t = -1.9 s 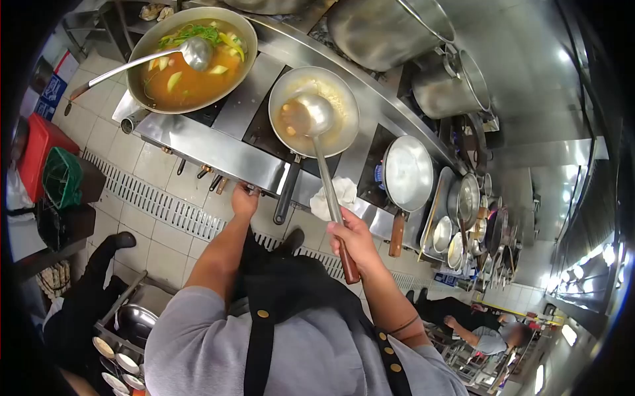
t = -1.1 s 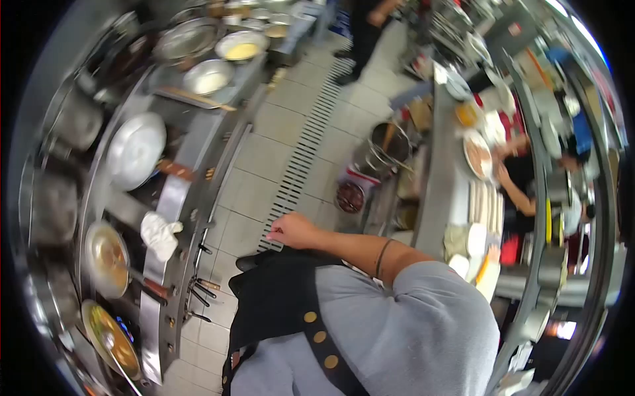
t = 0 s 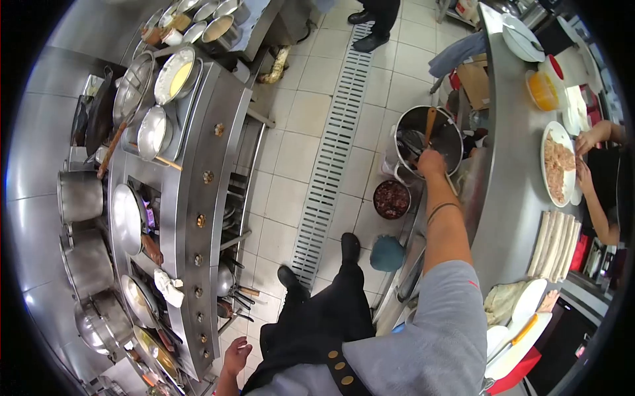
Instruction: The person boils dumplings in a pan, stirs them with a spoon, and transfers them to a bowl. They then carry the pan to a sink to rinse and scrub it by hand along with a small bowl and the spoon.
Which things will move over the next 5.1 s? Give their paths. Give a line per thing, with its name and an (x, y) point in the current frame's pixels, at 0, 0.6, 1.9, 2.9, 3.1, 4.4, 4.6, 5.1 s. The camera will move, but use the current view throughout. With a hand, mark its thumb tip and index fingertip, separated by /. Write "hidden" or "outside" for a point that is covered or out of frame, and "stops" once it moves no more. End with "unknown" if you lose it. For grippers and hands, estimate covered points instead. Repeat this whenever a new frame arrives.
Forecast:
slotted steel spoon with blue handle: (420, 153) (372, 217) (158, 339) (188, 363) (194, 357) (173, 342) (165, 339) (135, 255)
crumpled white cloth: (169, 287) (169, 287) (164, 297) (184, 325) (168, 305) (162, 314) (174, 307) (166, 282)
left hand: (251, 347)/(244, 339) (241, 264)/(239, 253) (154, 312)/(150, 306) (165, 341)/(166, 338) (154, 327)/(162, 323) (153, 325)/(148, 325) (163, 319)/(156, 318) (172, 293)/(162, 288)
right hand: (425, 157)/(428, 158) (398, 264)/(389, 265) (185, 340)/(191, 342) (222, 367)/(231, 363) (230, 364)/(238, 360) (214, 354)/(222, 349) (207, 351)/(213, 348) (155, 259)/(151, 247)

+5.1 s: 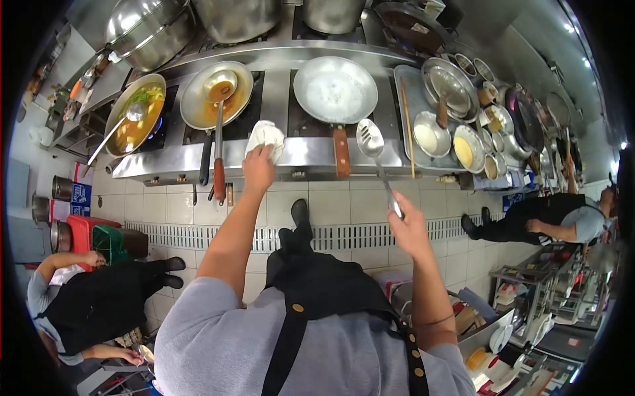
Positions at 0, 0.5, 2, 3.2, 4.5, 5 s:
slotted steel spoon with blue handle: (384, 178) (369, 110) (380, 108) (388, 139) (403, 393) outside
silver pan with wooden handle: (335, 91) (335, 91) (335, 91) (335, 90) (444, 254) (445, 292)
clump of white dumplings: hidden (330, 85) (330, 85) (331, 86) (449, 272) (444, 311)
left hand: (269, 161)/(271, 147) (263, 163)/(265, 153) (296, 175)/(304, 174) (346, 152)/(343, 151) (393, 284)/(392, 278) (405, 327)/(402, 320)
right hand: (392, 212)/(391, 195) (377, 121)/(378, 113) (394, 122)/(394, 112) (391, 168)/(390, 170) (381, 392)/(376, 392) outside

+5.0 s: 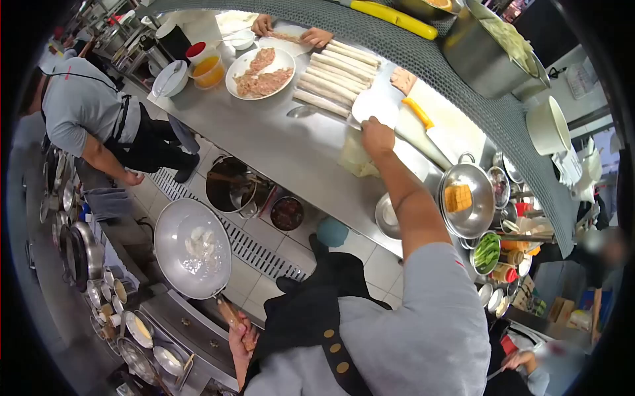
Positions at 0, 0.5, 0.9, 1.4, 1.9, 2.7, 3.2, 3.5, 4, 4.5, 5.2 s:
slotted steel spoon with blue handle: (335, 119) (335, 119) (251, 176) (262, 208) (261, 218) (302, 204) (301, 229) (304, 231) (344, 177) (354, 164) (291, 206)
silver pan with wooden handle: (192, 248) (196, 224) (200, 214) (208, 209) (212, 210) (233, 198) (243, 190) (246, 190) (246, 190) (240, 192) (241, 195)
square white bowl: (374, 109) (316, 143) stops
white dumpling: hidden hidden hidden hidden (214, 207) (252, 189) (254, 229) (256, 232) (299, 159) (311, 154) (311, 154)
clump of white dumplings: (199, 244) (201, 221) (208, 215) (215, 212) (216, 225) (239, 209) (249, 191) (252, 192) (254, 187) (250, 192) (250, 199)
left hand: (240, 326)/(241, 317) (234, 307)/(235, 297) (225, 302)/(224, 294) (208, 299)/(208, 291) (210, 300)/(210, 291) (240, 294)/(239, 285) (253, 287)/(251, 278) (256, 286)/(254, 277) (257, 285)/(254, 276) (252, 288)/(249, 279) (255, 290)/(252, 281)
right hand: (368, 130)/(366, 131) (309, 168)/(310, 165) (270, 211)/(262, 196) (257, 224)/(263, 223) (264, 234)/(271, 243) (316, 223)/(323, 223) (328, 245)/(328, 241) (330, 244)/(331, 239) (363, 202)/(366, 209) (371, 195)/(367, 184) (314, 235)/(304, 221)

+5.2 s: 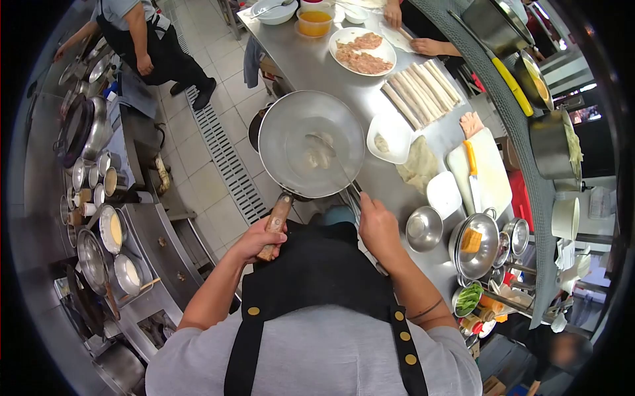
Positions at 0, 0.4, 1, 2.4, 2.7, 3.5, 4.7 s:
slotted steel spoon with blue handle: (348, 177) (354, 169) (359, 173) (329, 204) (329, 204) (415, 173) (414, 180)
white dumpling: hidden hidden (340, 162) (293, 176) (293, 176) (396, 137) (387, 139)
right hand: (367, 212)/(365, 195) (366, 195)/(366, 183) (380, 193)/(378, 188) (354, 230)/(349, 229) (355, 230)/(351, 230) (421, 192)/(417, 196) (416, 215)/(419, 197)

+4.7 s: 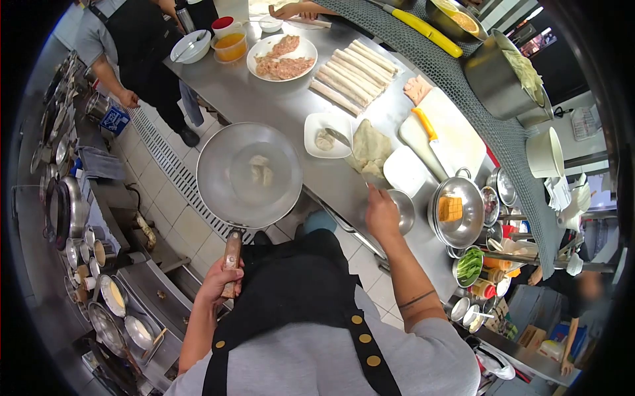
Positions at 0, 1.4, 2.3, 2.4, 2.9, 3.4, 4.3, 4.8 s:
slotted steel spoon with blue handle: (361, 169) (274, 226) (315, 198) (335, 180) (363, 158) (348, 168) (230, 203) (213, 195)
silver pan with wooden handle: (249, 175) (238, 176) (245, 171) (246, 170) (242, 168) (237, 171) (196, 178) (178, 175)
clump of white dumplings: (261, 170) (241, 206) (277, 165) (305, 145) (332, 132) stops
left hand: (242, 272)/(239, 264) (239, 272)/(239, 263) (242, 267)/(240, 259) (242, 266)/(240, 258) (239, 266)/(238, 257) (237, 269)/(235, 261) (204, 270)/(204, 262) (192, 268)/(194, 259)
right hand: (374, 204)/(372, 185) (303, 245)/(301, 236) (341, 219)/(334, 221) (358, 205)/(353, 208) (371, 182)/(370, 175) (368, 200)/(368, 188) (264, 202)/(265, 200) (346, 157)/(340, 140)

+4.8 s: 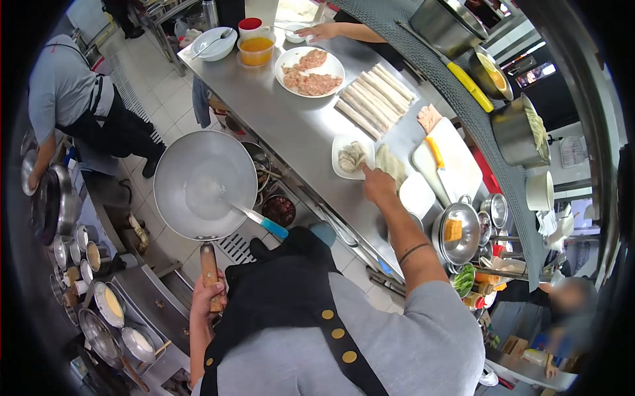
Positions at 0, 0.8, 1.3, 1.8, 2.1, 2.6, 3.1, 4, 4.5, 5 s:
slotted steel spoon with blue handle: (244, 210) (264, 210) (264, 214) (254, 224) (236, 242) (224, 341) outside outside outside outside
silver pan with wooden handle: (205, 185) (222, 193) (220, 200) (200, 214) (179, 248) (197, 383) outside outside outside outside
square white bowl: (352, 156) (353, 157) (376, 142) (451, 144) hidden hidden hidden hidden hidden hidden
clump of white dumplings: (352, 155) (351, 156) (373, 142) hidden hidden hidden hidden hidden hidden hidden
left hand: (221, 285)/(220, 275) (256, 292)/(252, 281) (259, 293)/(256, 284) (256, 311)/(251, 300) (256, 321)/(250, 310) (275, 386)/(267, 379) outside outside outside outside
right hand: (371, 181)/(365, 163) (373, 161)/(369, 148) (388, 162)/(385, 158) (450, 151)/(448, 152) (433, 140)/(437, 139) (233, 334)/(235, 330) outside outside outside outside

